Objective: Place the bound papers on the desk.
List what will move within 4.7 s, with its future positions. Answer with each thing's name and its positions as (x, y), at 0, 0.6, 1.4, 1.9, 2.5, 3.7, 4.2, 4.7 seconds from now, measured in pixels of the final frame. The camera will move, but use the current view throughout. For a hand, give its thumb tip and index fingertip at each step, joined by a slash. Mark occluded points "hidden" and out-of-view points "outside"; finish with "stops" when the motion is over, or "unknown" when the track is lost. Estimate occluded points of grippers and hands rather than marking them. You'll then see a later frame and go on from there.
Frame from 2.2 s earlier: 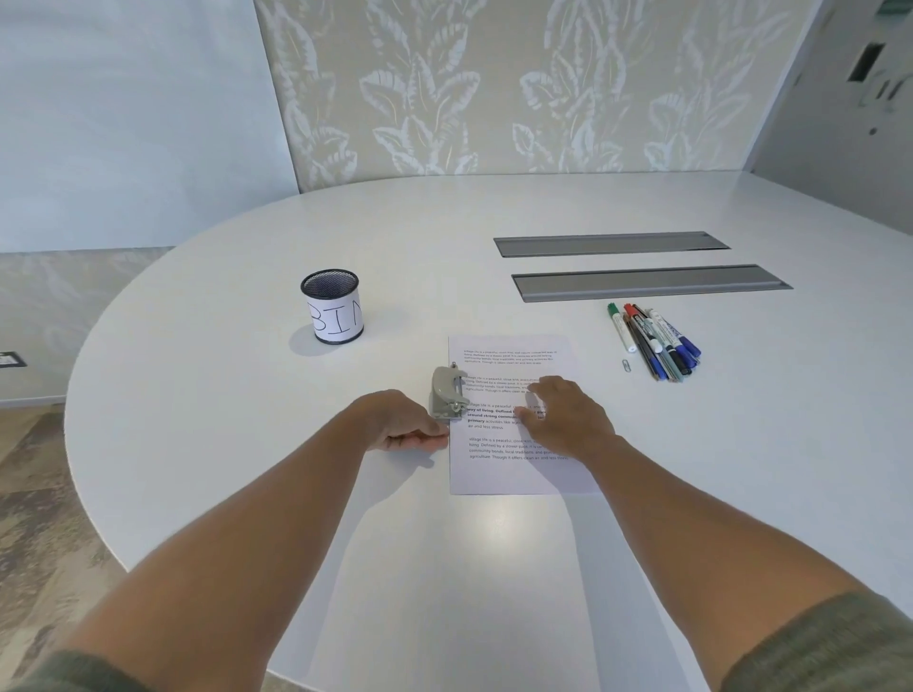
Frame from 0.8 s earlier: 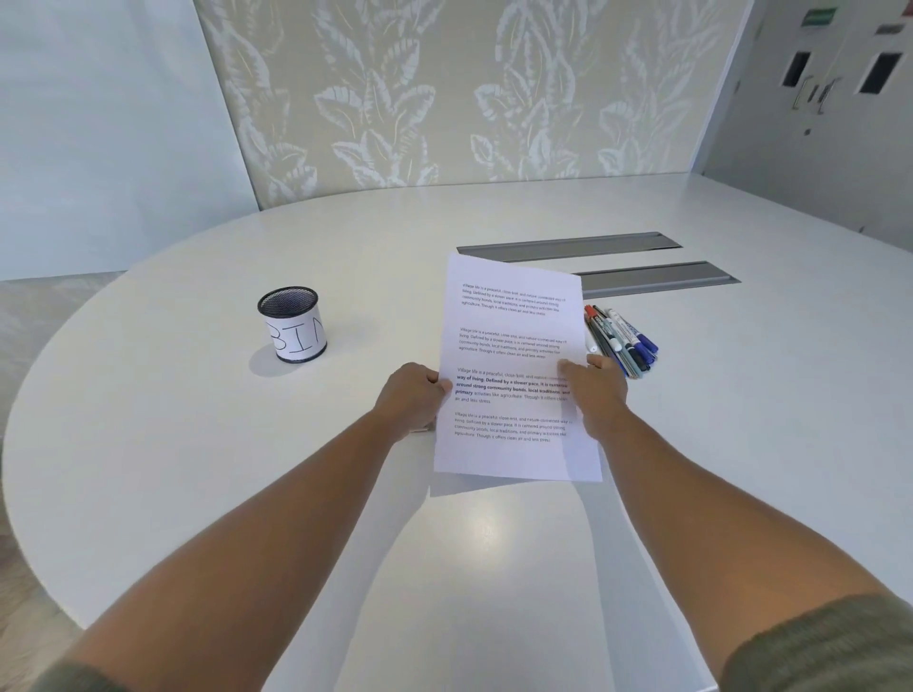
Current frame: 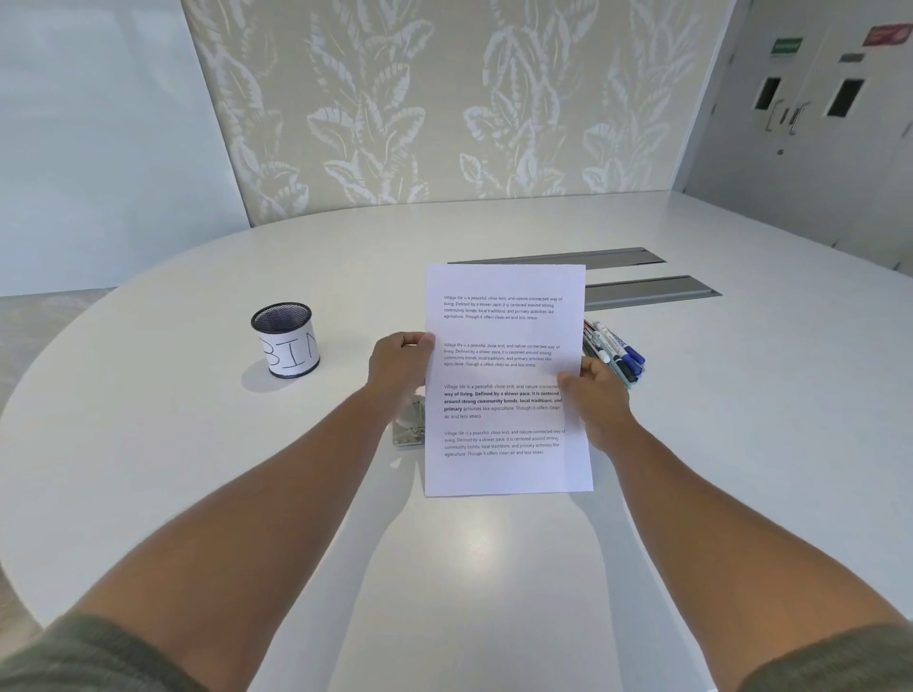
printed white papers: (506, 377) (531, 277) (505, 318) (479, 283) (438, 265) (422, 320) stops
left hand: (430, 335)/(434, 345) (473, 305)/(469, 312) (458, 413)/(461, 415) (434, 368)/(448, 360) (400, 341)/(417, 331) (399, 364)/(375, 354) (393, 359)/(373, 347) (385, 358)/(366, 349)
right hand: (561, 379)/(562, 366) (585, 299)/(591, 295) (560, 414)/(558, 406) (543, 364)/(536, 351) (500, 333)/(488, 325) (484, 349)/(485, 346) stops

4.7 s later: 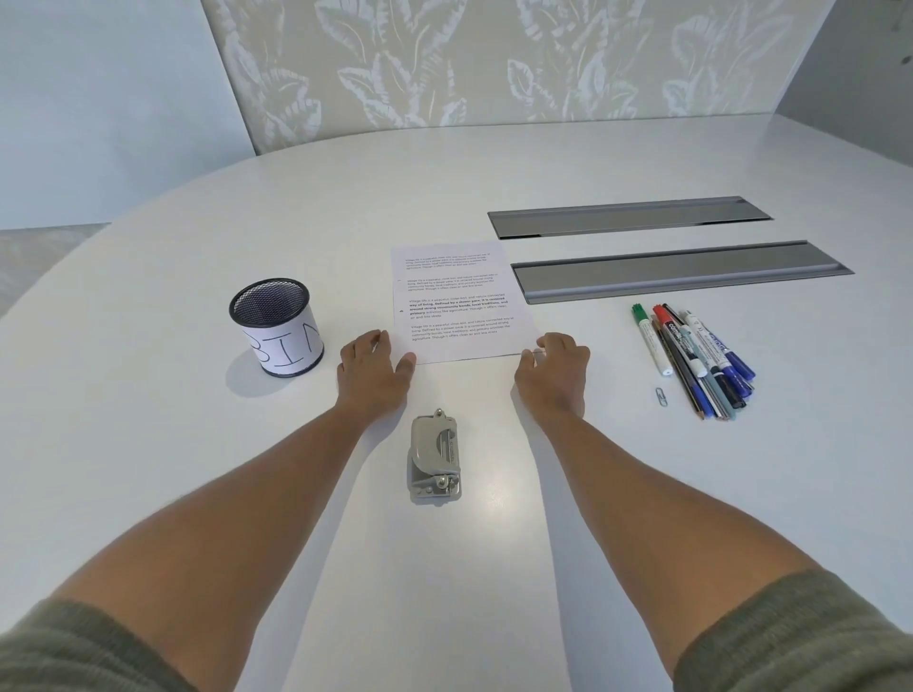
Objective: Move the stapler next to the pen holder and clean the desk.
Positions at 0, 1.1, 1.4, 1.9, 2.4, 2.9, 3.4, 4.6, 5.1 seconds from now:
grey metal stapler / hole punch: (435, 457) (435, 457) (435, 457) (435, 460) (398, 450) (262, 471) (218, 490) stops
left hand: (406, 353)/(383, 336) (387, 417)/(393, 427) (402, 416)/(389, 461) (420, 439)/(411, 461) (379, 417)/(377, 444) (239, 441)/(242, 469) (193, 476)/(194, 497) (448, 503)/(444, 490) (415, 485)/(416, 496)
right hand: (533, 354)/(538, 342) (507, 434)/(514, 412) (502, 448)/(509, 427) (504, 457)/(512, 429) (503, 457)/(513, 425) (503, 458)/(513, 427) (504, 458)/(510, 432) (475, 437)/(477, 424) (469, 425)/(466, 415)

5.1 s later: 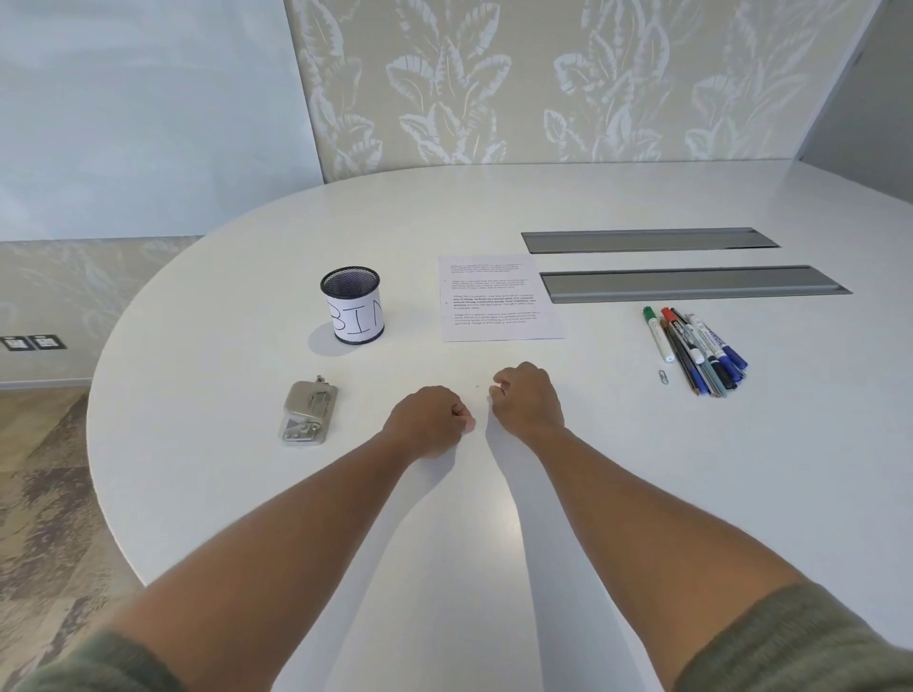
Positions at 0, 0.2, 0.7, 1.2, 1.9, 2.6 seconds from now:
left hand: (455, 423)/(455, 434) (444, 416)/(439, 428) (441, 405)/(441, 414) (429, 381)/(425, 396) (358, 265)/(359, 271) (343, 277)/(344, 277)
right hand: (500, 384)/(498, 379) (493, 383)/(489, 379) (492, 386)/(481, 390) (475, 379)/(467, 383) (375, 273)/(373, 281) (375, 273)/(364, 278)

